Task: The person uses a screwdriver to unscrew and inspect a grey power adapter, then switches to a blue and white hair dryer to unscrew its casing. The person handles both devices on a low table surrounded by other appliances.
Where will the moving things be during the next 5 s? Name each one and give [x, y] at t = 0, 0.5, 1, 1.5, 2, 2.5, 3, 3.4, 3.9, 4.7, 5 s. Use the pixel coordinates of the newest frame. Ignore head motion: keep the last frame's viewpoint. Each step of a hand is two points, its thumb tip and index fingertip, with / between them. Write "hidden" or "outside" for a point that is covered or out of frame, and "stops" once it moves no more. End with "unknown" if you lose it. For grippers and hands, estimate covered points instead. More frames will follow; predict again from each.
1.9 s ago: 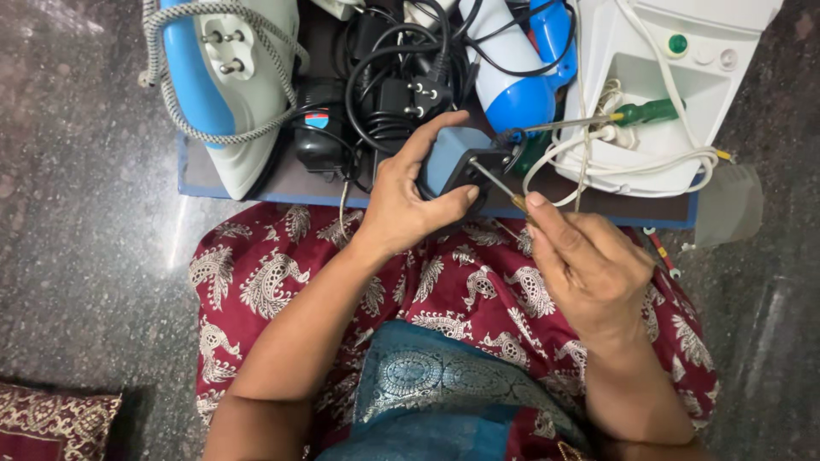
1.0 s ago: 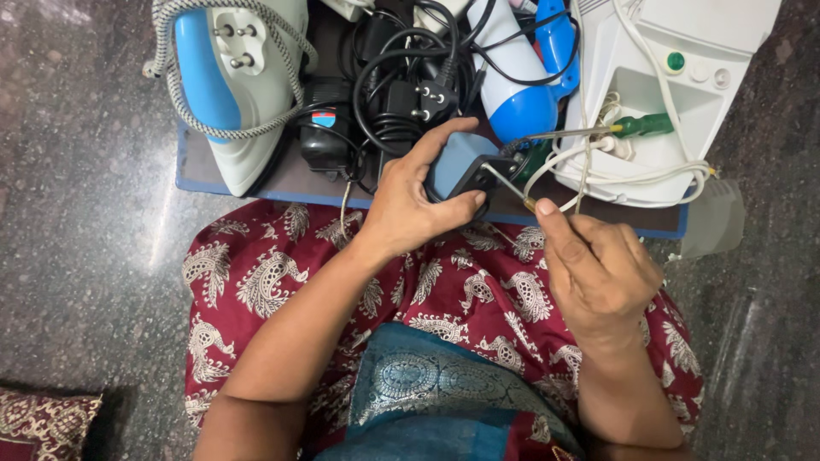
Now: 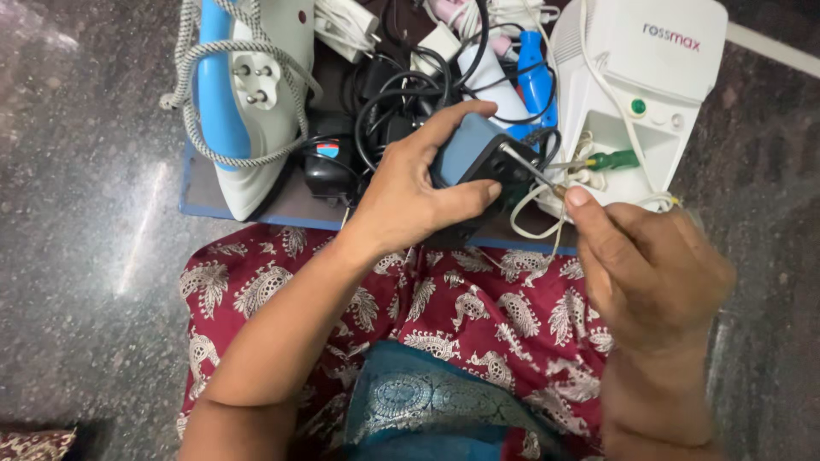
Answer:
grey-blue power adapter with black cord: [482, 164] [464, 151] [461, 158] [473, 155] [478, 147] [475, 159] [473, 167] [495, 193] [470, 173] [453, 154] [452, 154]
amber-handled screwdriver: [556, 190] [546, 193] [541, 200] [547, 210] [547, 219] [547, 206] [591, 182] [579, 168] [582, 179] [544, 186] [543, 186]
left hand: [493, 193]/[494, 108] [476, 190]/[478, 100] [472, 192]/[471, 101] [480, 187]/[467, 95] [490, 176]/[470, 82] [490, 192]/[475, 101] [481, 198]/[479, 112] [507, 232]/[495, 139] [475, 203]/[466, 121] [464, 185]/[448, 104] [465, 184]/[449, 102]
right hand: [583, 215]/[569, 198] [568, 217]/[561, 200] [563, 228]/[557, 200] [555, 238]/[562, 204] [577, 223]/[535, 237] [547, 230]/[558, 189] [584, 203]/[584, 191] [554, 192]/[555, 181] [569, 204]/[591, 147] [555, 220]/[561, 178] [550, 220]/[556, 178]

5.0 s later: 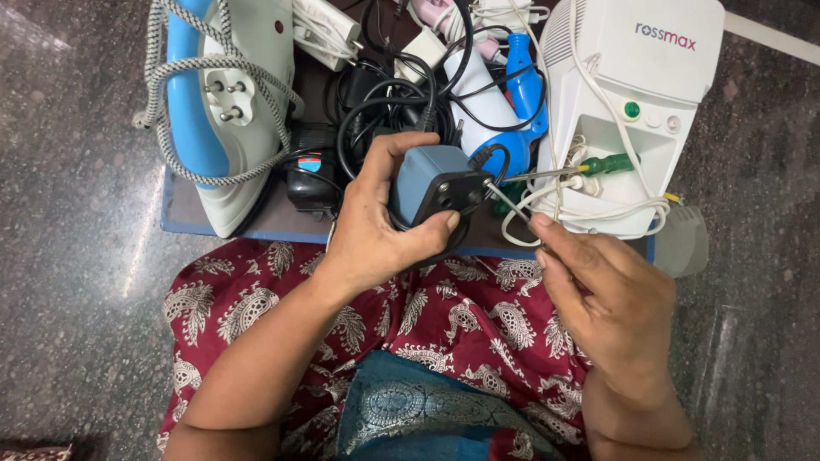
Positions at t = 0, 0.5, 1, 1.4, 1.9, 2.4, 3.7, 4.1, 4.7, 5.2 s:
grey-blue power adapter with black cord: [436, 191] [433, 185] [440, 186] [435, 182] [429, 176] [102, 134] [455, 164] stops
amber-handled screwdriver: [528, 220] [516, 209] [519, 211] [512, 209] [515, 215] [660, 183] [535, 216] [533, 214] [536, 220] [531, 214]
left hand: [449, 221]/[431, 139] [450, 216]/[426, 137] [455, 210]/[432, 137] [452, 207]/[422, 134] [444, 204]/[421, 128] outside/[116, 75] [471, 203]/[453, 107] [473, 209]/[455, 112] [470, 205]/[454, 112] [466, 207]/[451, 111]
right hand: [537, 253]/[540, 214] [537, 232]/[526, 205] [536, 233]/[526, 204] [540, 222]/[518, 202] [547, 229]/[518, 207] [682, 203]/[644, 163] [547, 237]/[546, 201] stops

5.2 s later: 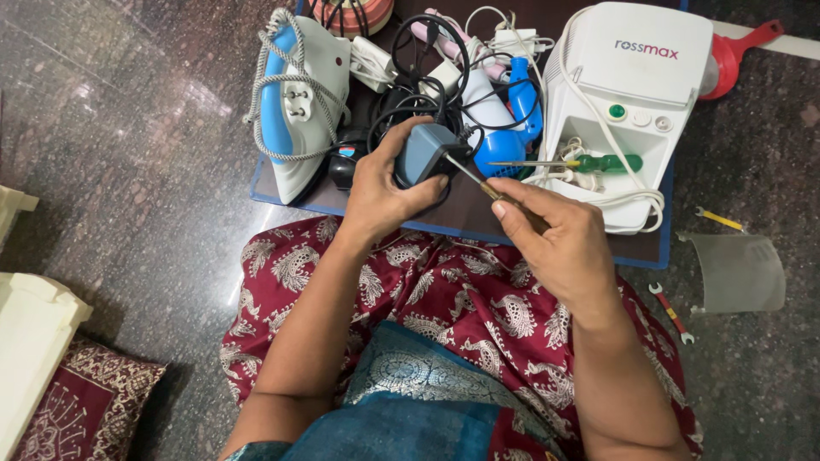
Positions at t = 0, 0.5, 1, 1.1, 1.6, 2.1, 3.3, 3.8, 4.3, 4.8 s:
grey-blue power adapter with black cord: [429, 155] [434, 165] [431, 159] [431, 158] [431, 152] [425, 163] [422, 163] [425, 161] [416, 156] [410, 163]
amber-handled screwdriver: [487, 190] [496, 201] [486, 195] [485, 196] [477, 181] [523, 170] [489, 185] [498, 189] [482, 179] [464, 171]
left hand: [440, 185]/[428, 121] [443, 195]/[434, 123] [444, 187]/[426, 119] [441, 186]/[424, 118] [441, 186]/[421, 123] [434, 179]/[426, 128] [430, 186]/[420, 128] [437, 193]/[421, 123] [426, 186]/[416, 121] [414, 182]/[412, 132]
right hand: [498, 208]/[498, 181] [499, 216]/[483, 205] [495, 209]/[475, 202] [499, 208]/[477, 206] [494, 204]/[493, 176] [512, 181]/[521, 151] [504, 195]/[496, 184] [512, 194]/[491, 202] [487, 200]/[493, 171] [499, 193]/[479, 168]

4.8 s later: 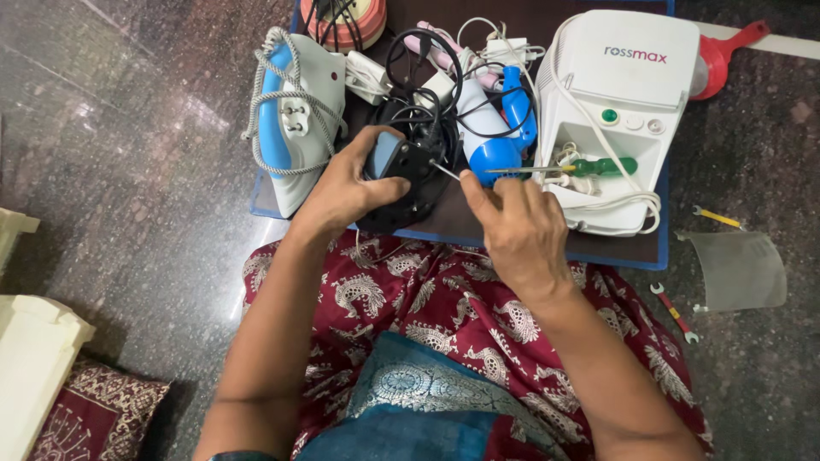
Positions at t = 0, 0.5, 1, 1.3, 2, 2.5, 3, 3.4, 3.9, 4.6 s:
grey-blue power adapter with black cord: [401, 170] [410, 169] [413, 173] [418, 172] [382, 147] [473, 219] [476, 220] [455, 206] stops
amber-handled screwdriver: [454, 175] [495, 184] [482, 196] [488, 200] [628, 142] [531, 216] [519, 219] [561, 182] [515, 219] [504, 213]
left hand: [405, 188]/[402, 139] [412, 187]/[411, 143] [418, 195]/[415, 145] [422, 202]/[414, 143] [395, 168]/[378, 111] [477, 242]/[477, 186] [487, 245]/[468, 180] [461, 227]/[458, 174] stops
right hand: [489, 196]/[468, 172] [507, 206]/[499, 173] [494, 218]/[493, 192] [493, 214]/[489, 189] [611, 163]/[616, 156] [503, 224]/[510, 211] [496, 225]/[503, 217] [540, 198]/[539, 193] [519, 237]/[517, 201] [515, 235]/[503, 197]

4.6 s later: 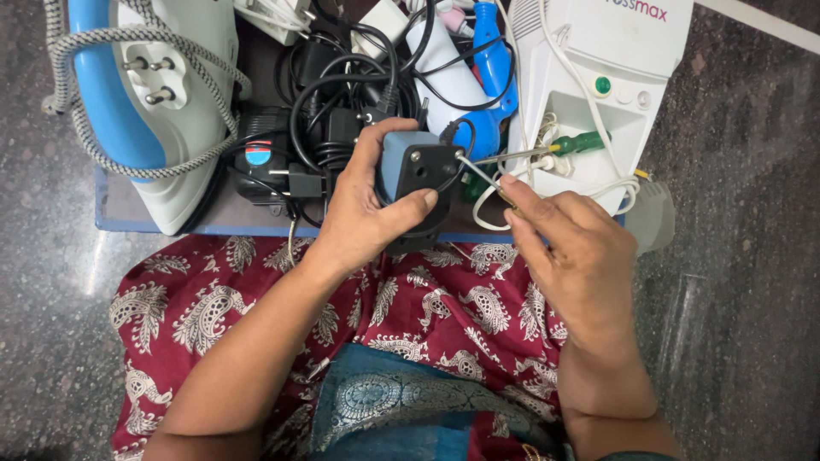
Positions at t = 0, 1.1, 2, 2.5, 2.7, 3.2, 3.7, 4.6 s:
grey-blue power adapter with black cord: [418, 173] [389, 153] [322, 188] [387, 155] [400, 164] [405, 168] [406, 171] [384, 163]
amber-handled screwdriver: [501, 191] [538, 204] [584, 145] [499, 209] [468, 205] [463, 206] [472, 209] [480, 182]
left hand: [430, 199]/[412, 126] [413, 190]/[365, 108] [300, 222]/[315, 94] [413, 189]/[371, 106] [421, 198]/[387, 115] [422, 202]/[392, 119] [421, 200]/[391, 124] [403, 192]/[371, 115]
right hand: [508, 214]/[507, 174] [547, 173]/[510, 190] [586, 167]/[571, 138] [506, 232]/[511, 191] [477, 225]/[482, 187] [482, 229]/[473, 196] [492, 222]/[472, 205] [489, 210]/[494, 172]

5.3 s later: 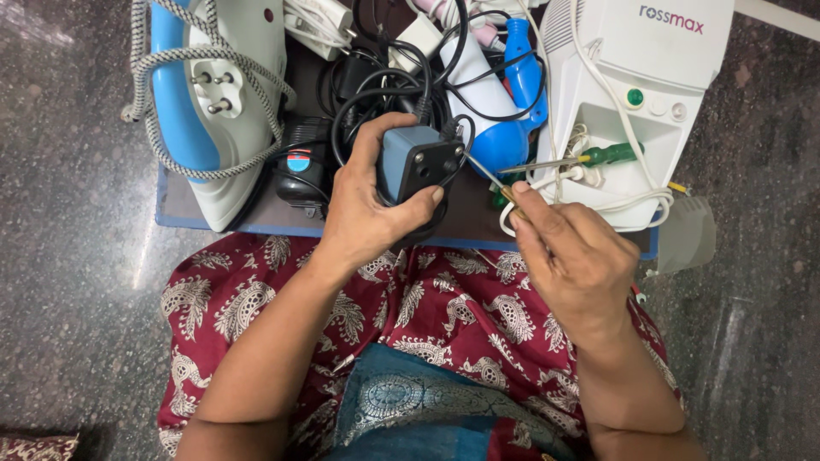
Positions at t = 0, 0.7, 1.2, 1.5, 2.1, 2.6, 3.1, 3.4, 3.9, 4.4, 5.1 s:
amber-handled screwdriver: [506, 192] [509, 200] [495, 197] [494, 205] [485, 203] [486, 199] [486, 199] [486, 199] [487, 201] [498, 219] [512, 192]
right hand: [516, 216]/[519, 185] [517, 223]/[521, 194] [516, 201]/[475, 212] [505, 229]/[509, 190] [504, 226]/[497, 197] [521, 217]/[498, 197] [517, 221]/[499, 196] [515, 221]/[497, 196] [513, 222]/[497, 197] [504, 243]/[506, 207] [518, 214]/[527, 175]

